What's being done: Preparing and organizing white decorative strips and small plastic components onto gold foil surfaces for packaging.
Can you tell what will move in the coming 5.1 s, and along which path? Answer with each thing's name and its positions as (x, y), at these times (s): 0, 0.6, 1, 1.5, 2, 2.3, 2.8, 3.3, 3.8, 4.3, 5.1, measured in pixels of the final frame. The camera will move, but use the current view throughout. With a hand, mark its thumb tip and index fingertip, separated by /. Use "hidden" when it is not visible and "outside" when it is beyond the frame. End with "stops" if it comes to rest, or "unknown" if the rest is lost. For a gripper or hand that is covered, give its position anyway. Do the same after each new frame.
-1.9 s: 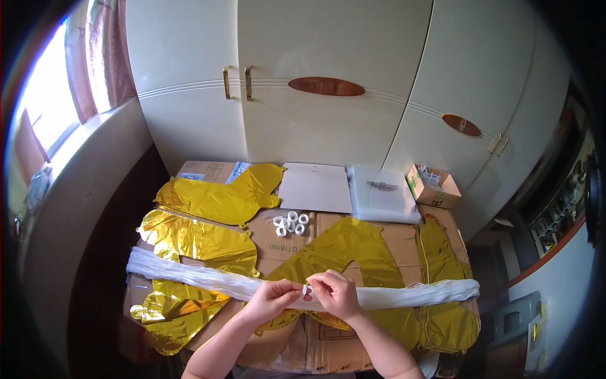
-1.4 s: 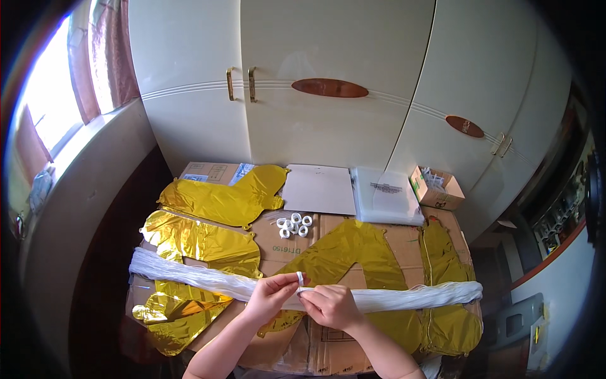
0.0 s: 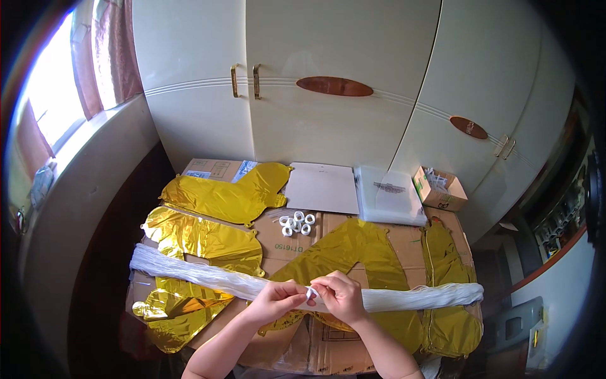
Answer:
white ribbon coil: (311, 292) (308, 292) (303, 276) (305, 291) (305, 283) (307, 280) (305, 288) (304, 290) (299, 293) (291, 255) (306, 220)
left hand: (304, 297)/(311, 297) (301, 296)/(310, 295) (298, 286)/(307, 274) (300, 296)/(308, 292) (300, 292)/(308, 282) (299, 289)/(311, 278) (299, 293)/(308, 287) (302, 295)/(306, 294) (300, 295)/(292, 282) (274, 262)/(266, 258) (275, 261)/(271, 259)
right hand: (314, 285)/(314, 282) (313, 284)/(315, 282) (307, 292)/(308, 289) (311, 287)/(313, 282) (308, 290)/(305, 282) (312, 287)/(305, 281) (314, 289)/(304, 278) (312, 298)/(306, 286) (307, 293)/(305, 288) (298, 247)/(295, 244) (310, 215)/(311, 211)

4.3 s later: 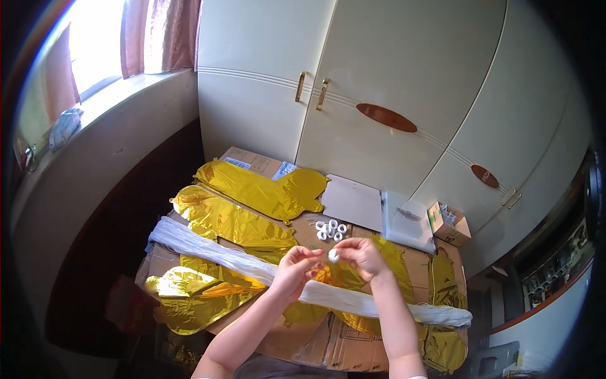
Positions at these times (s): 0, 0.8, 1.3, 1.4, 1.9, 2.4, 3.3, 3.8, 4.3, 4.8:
white ribbon coil: (333, 256) (337, 228) stops
white ribbon coil: hidden hidden hidden hidden hidden (332, 283) (344, 285) (328, 280) (332, 274) (323, 270)
left hand: (316, 259)/(310, 254) (316, 259)/(312, 257) (323, 264)/(318, 261) (321, 265)/(318, 263) (325, 279)/(327, 272) (326, 284)/(327, 280) (344, 295)/(344, 294) (308, 264)/(315, 257) (318, 273)/(331, 262) (311, 271)/(324, 270)
right hand: (338, 250)/(336, 247) (341, 225)/(342, 222) (346, 225)/(347, 223) (342, 244)/(340, 242) (331, 285)/(333, 283) (337, 281)/(339, 279) (354, 284)/(347, 289) (347, 290)/(345, 292) (344, 290)/(349, 291) (346, 286)/(352, 289)

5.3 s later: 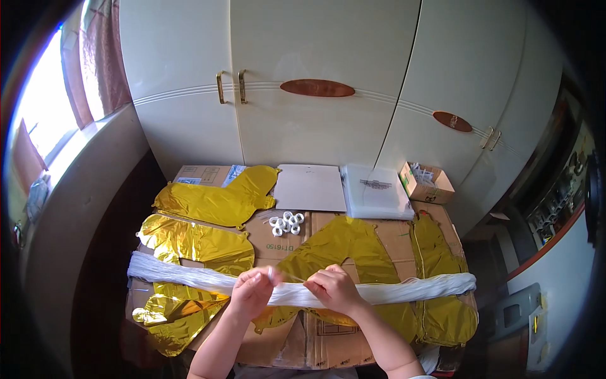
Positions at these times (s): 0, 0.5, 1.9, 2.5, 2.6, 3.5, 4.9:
white ribbon coil: (271, 273) (271, 256) (291, 270) (291, 297) (286, 275) (288, 272) (294, 285)
left hand: (258, 277)/(270, 275) (268, 268)/(281, 272) (287, 281)/(293, 282) (284, 298)/(295, 301) (283, 282)/(295, 282) (284, 282)/(291, 280) (288, 292)/(298, 291)
right hand: (304, 285)/(312, 284) (303, 289)/(307, 289) (297, 304)/(301, 302) (303, 289)/(305, 290) (298, 294)/(301, 293) (299, 300)/(302, 300) (301, 289)/(301, 286)

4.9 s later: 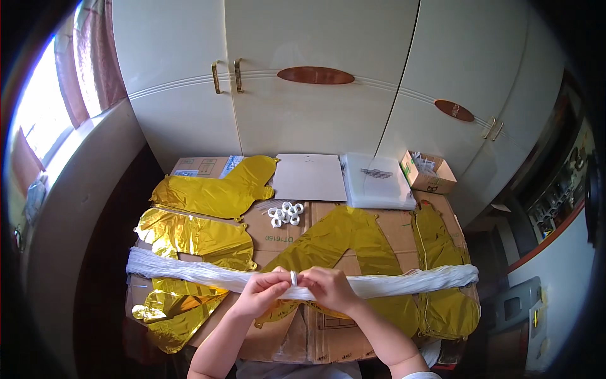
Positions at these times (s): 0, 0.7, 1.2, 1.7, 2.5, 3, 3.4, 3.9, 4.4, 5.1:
white ribbon coil: (294, 278) (296, 270) (300, 281) (296, 286) (296, 240) (287, 223) stops
white ribbon coil: hidden hidden hidden hidden hidden hidden hidden hidden (295, 272) (303, 250)
left hand: (288, 285)/(299, 284) (292, 279)/(300, 269) (300, 287)/(303, 285) (297, 288)/(300, 289) (272, 258)/(269, 255) (277, 262)/(274, 259) (279, 264)/(279, 260) (291, 280)/(290, 275) (290, 274)/(289, 270) (300, 282)/(295, 258)
right hand: (301, 281)/(302, 278) (303, 282)/(305, 280) (310, 277)/(313, 274) (305, 287)/(298, 280) (300, 234)/(301, 233) (291, 219)/(295, 217) (297, 217)/(296, 215) (342, 266)/(340, 260) (303, 272)/(301, 271) (319, 244)/(306, 246)

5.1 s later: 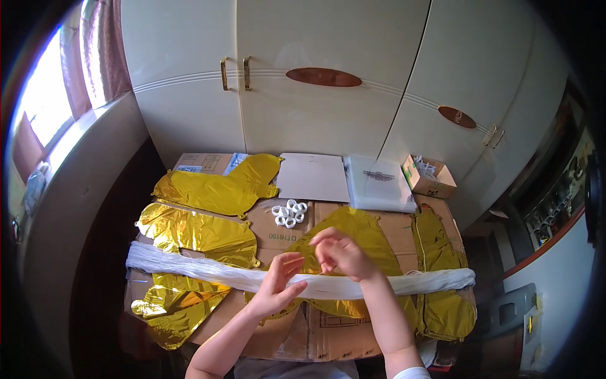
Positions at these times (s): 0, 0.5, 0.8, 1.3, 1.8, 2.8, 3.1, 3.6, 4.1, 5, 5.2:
white ribbon coil: (309, 248) (295, 277) (288, 270) (295, 271) (300, 259) (286, 250) (295, 271) (290, 270) (281, 249) (263, 258) (279, 256)
left hand: (304, 281)/(299, 256) (289, 280)/(289, 282) (259, 266)/(267, 261) (281, 269)/(282, 275) (286, 276)/(294, 248) (266, 255)/(266, 232) (284, 278)/(280, 283) (280, 270)/(277, 278) (279, 263)/(281, 249) (252, 258)/(264, 265) (275, 263)/(278, 253)
right hand: (324, 243)/(312, 245) (306, 277)/(291, 272) (309, 278)/(308, 281) (312, 271)/(315, 270) (318, 297)/(318, 296) (328, 279)/(325, 276) (327, 273)/(323, 272) (319, 270)/(320, 267) (307, 277)/(310, 276) (301, 266)/(304, 265) (304, 275)/(304, 274)

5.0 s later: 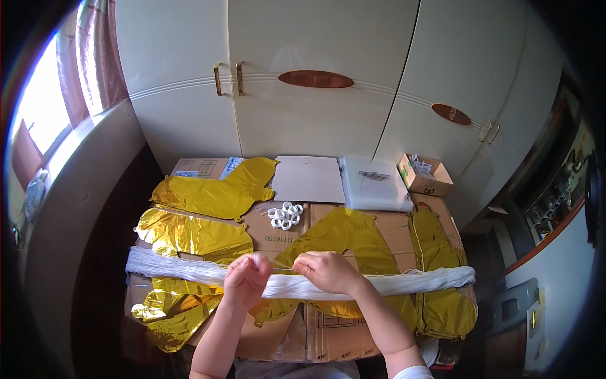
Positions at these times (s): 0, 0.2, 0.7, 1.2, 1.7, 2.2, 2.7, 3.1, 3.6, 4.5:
white ribbon coil: (258, 260) (273, 257) (280, 269) (277, 273) (289, 275) (269, 252) (280, 259) (281, 254) (284, 265) (289, 278)
left hand: (247, 260)/(258, 267) (270, 265)/(273, 255) (276, 268)/(279, 270) (271, 266)/(276, 267) (281, 277)/(290, 276) (263, 261)/(271, 249) (275, 266)/(286, 265) (276, 267)/(286, 261) (278, 271)/(283, 265) (284, 281)/(293, 279)
right hand: (296, 267)/(299, 266) (298, 276)/(298, 275) (295, 280)/(297, 278) (297, 277)/(295, 276) (295, 276)/(294, 276) (288, 279)/(291, 276) (287, 285)/(292, 284) (287, 282)/(289, 281) (293, 275)/(295, 274) (298, 262)/(299, 263)

